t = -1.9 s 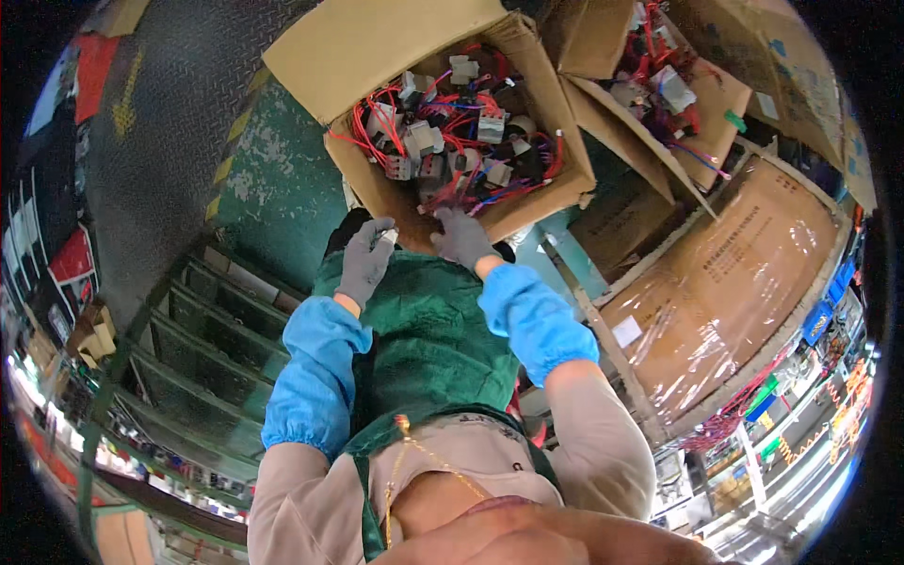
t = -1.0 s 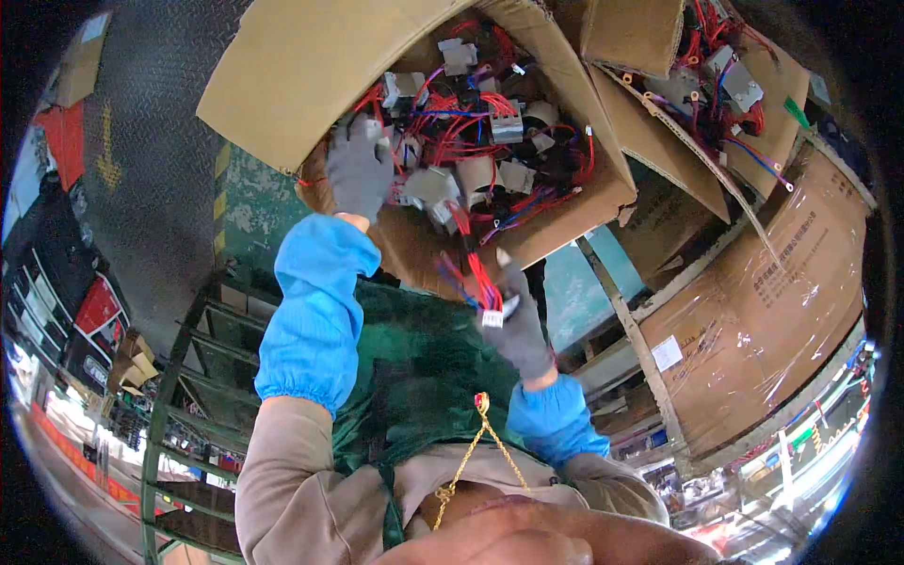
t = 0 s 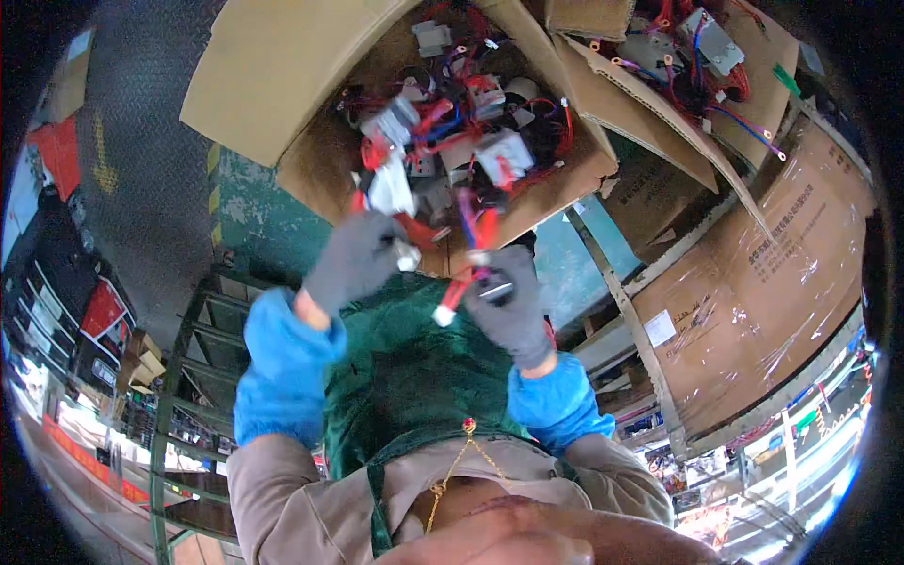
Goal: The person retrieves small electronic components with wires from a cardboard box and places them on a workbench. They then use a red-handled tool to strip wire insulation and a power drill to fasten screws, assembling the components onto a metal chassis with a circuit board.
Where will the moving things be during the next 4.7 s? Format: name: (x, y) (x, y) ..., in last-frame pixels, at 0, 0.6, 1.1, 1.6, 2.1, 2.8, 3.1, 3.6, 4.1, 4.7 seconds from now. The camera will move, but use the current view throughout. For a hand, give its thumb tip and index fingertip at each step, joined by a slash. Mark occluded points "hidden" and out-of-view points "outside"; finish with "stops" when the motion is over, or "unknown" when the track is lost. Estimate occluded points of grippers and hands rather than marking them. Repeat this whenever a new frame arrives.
wired component bundle with white capacitor and metal blocks: (473, 212) (424, 215) (423, 211) (424, 217) (437, 177) (422, 180) (439, 195) (433, 194) (435, 195) (435, 187)
left hand: (399, 245)/(398, 235) (415, 258)/(424, 248) (429, 246)/(437, 228) (433, 234)/(440, 218) (431, 249)/(446, 227) (400, 249)/(425, 207) (442, 216)/(459, 216) (439, 214)/(452, 215) (439, 213)/(449, 217) (442, 211)/(449, 205)
right hand: (479, 294)/(481, 258) (510, 111)/(520, 99) (523, 188)/(535, 176) (413, 291)/(407, 276) (416, 239)/(419, 214) (403, 270)/(410, 215) (486, 79)/(487, 54) (513, 111)/(520, 101) (501, 137)/(513, 128) (500, 146)/(510, 138)

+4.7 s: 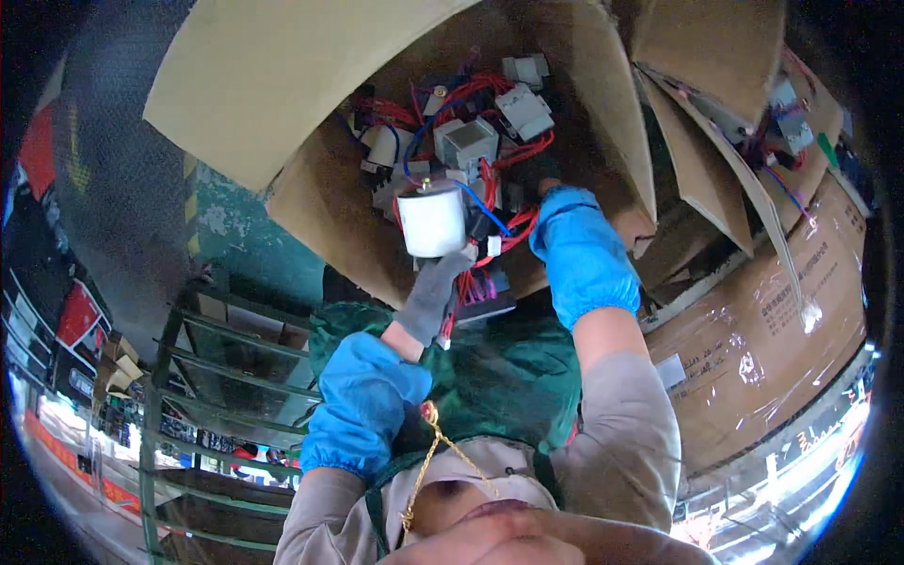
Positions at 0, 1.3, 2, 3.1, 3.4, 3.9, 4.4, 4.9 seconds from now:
wired component bundle with white capacitor and metal blocks: (455, 219) outside (780, 539) (762, 450) (782, 431) (771, 456) stops
wired component assembly with white capacitor: hidden outside hidden (813, 398) (817, 391) stops
left hand: (468, 252)/(472, 243) outside unknown
right hand: (519, 169)/(528, 159) outside unknown

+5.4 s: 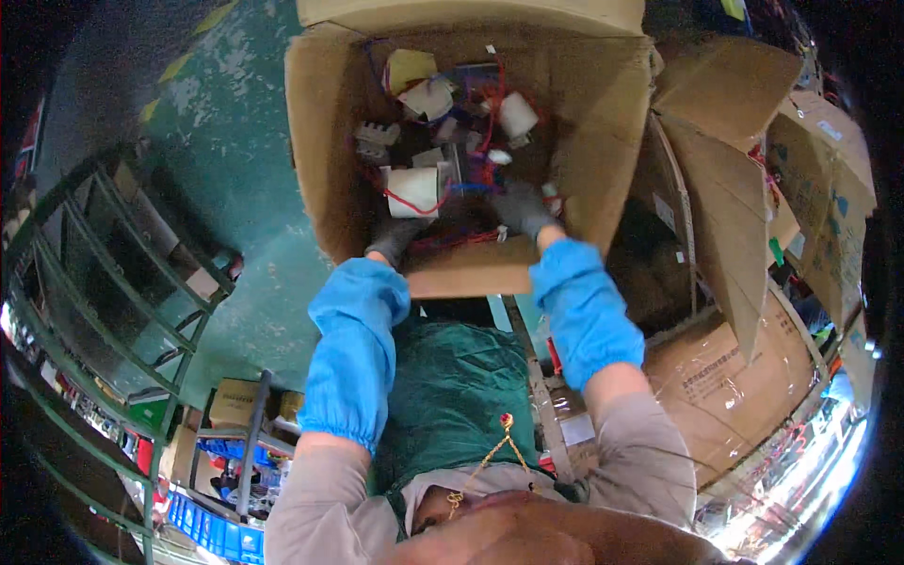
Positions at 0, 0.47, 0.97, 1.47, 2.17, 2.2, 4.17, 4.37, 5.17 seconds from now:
wired component assembly with white capacitor and gray block: (431, 188) (452, 195) (624, 490) hidden hidden hidden outside (703, 557) (698, 540)
wired component bundle with red and purple leads: (438, 237) (408, 231) (383, 278) (333, 533) hidden hidden (707, 512) stops
small metal component with red wires: hidden hidden hidden hidden hidden hidden (764, 479) (759, 369) (744, 421)
left hand: (412, 209)/(404, 207) (427, 220)/(435, 224) (422, 420)/(461, 397) unknown
right hand: (488, 190)/(494, 174) (460, 243)/(474, 230) (581, 452)/(571, 401) unknown

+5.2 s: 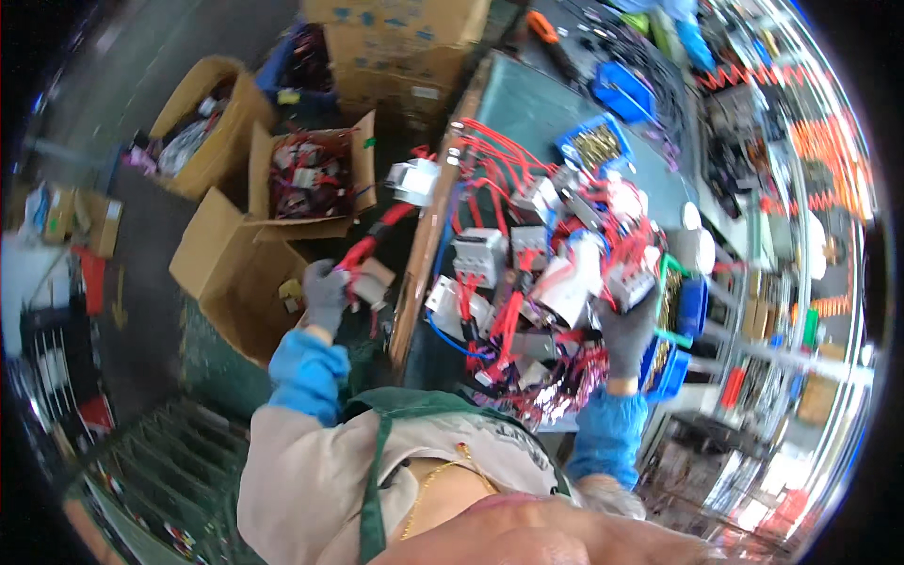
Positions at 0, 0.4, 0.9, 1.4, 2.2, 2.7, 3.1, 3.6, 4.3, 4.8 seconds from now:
wired component assembly with white capacitor and gray block: (586, 280) (563, 272) (549, 253) stops
small metal component with red wires: (393, 212) (270, 318) (543, 136) (540, 161) (491, 153) (583, 124) (650, 251) (623, 301) hidden hidden
black cable with white connector: hidden hidden hidden hidden hidden hidden hidden hidden (760, 473) (728, 449)
left hand: (344, 274)/(339, 268) (215, 237)/(218, 237) (572, 100)/(556, 89) (603, 221)/(589, 206) (527, 201)/(529, 161) (629, 101)/(636, 93) (682, 263)/(686, 247) (613, 324)/(633, 309) (598, 328)/(610, 296) (607, 389)/(608, 369)
right hand: (604, 294)/(647, 272) (597, 289)/(650, 266) (628, 341)/(669, 326) (591, 396)/(608, 386) (486, 511)/(497, 503) (516, 514)/(522, 508) (561, 484)/(564, 478) (577, 483)/(583, 475) (747, 508)/(752, 498) (733, 450)/(746, 437)

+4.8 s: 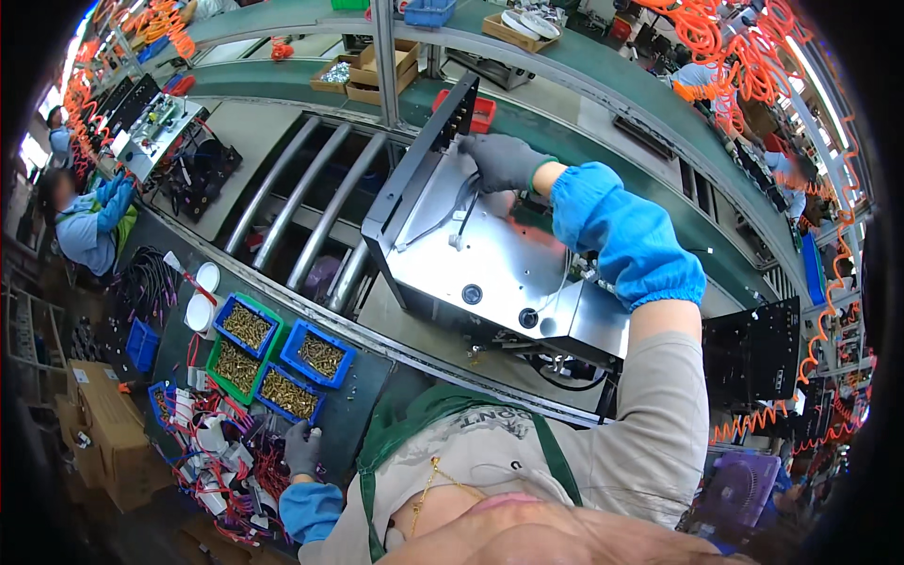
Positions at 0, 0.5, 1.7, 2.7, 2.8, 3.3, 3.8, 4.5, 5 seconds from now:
red-handled brush: (196, 285) (196, 285) (201, 276) (193, 293) (197, 292) (222, 283) (213, 283) (492, 179) (576, 194)
black cable with white connector: (466, 205) (519, 138) hidden hidden hidden hidden hidden (483, 152) (483, 152)
left hand: (317, 432)/(304, 423) (304, 392)/(297, 392) (222, 290)/(215, 289) (222, 340)/(220, 337) (223, 341)/(220, 336) (220, 341)/(221, 338) (218, 344)/(215, 339) (322, 243)/(319, 217) (399, 236)/(385, 191)
right hand: (479, 183)/(463, 149) (513, 130)/(516, 138) (237, 279)/(238, 278) (199, 302)/(205, 301) (201, 300)/(210, 300) (230, 273)/(231, 282) (227, 266)/(225, 276) (588, 195)/(543, 190) (568, 182)/(559, 193)

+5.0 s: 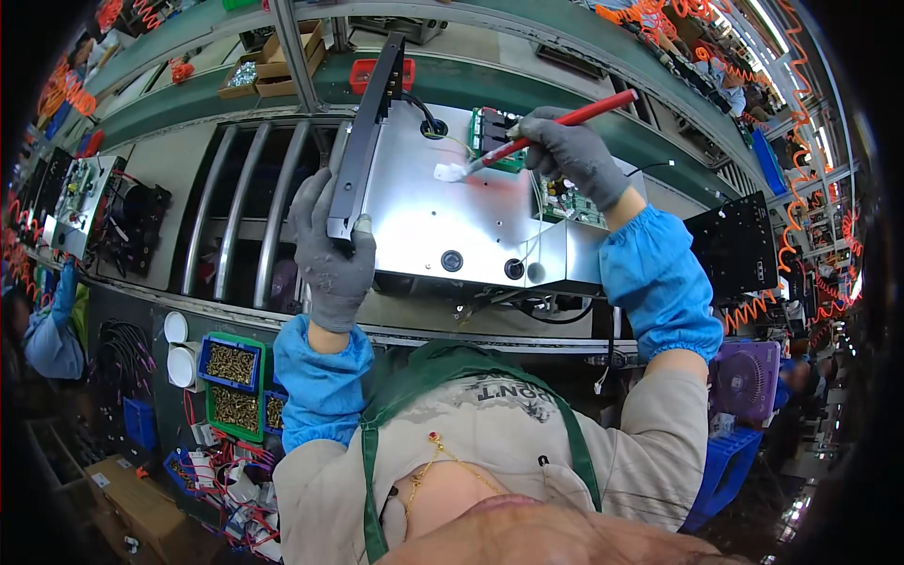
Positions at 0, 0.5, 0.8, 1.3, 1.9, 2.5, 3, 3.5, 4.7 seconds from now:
red-handled brush: (537, 133) (528, 135) (576, 136) (581, 137) (575, 135) (348, 125) (294, 130) (416, 124) (476, 136)
left hand: (362, 220)/(336, 177) (349, 248)/(335, 203) (352, 248)/(337, 201) (357, 243)/(337, 198) (357, 243)/(335, 200) (408, 274)/(352, 230) (306, 453)/(302, 455) (279, 425)/(272, 421) (312, 445)/(311, 449)
right hand: (525, 122)/(516, 135) (504, 131)/(497, 143) (548, 134)/(541, 142) (560, 135)/(551, 136) (542, 141)/(538, 144) (348, 160)/(318, 134) (319, 163)/(284, 157) (431, 155)/(391, 152) (496, 189)/(487, 189)

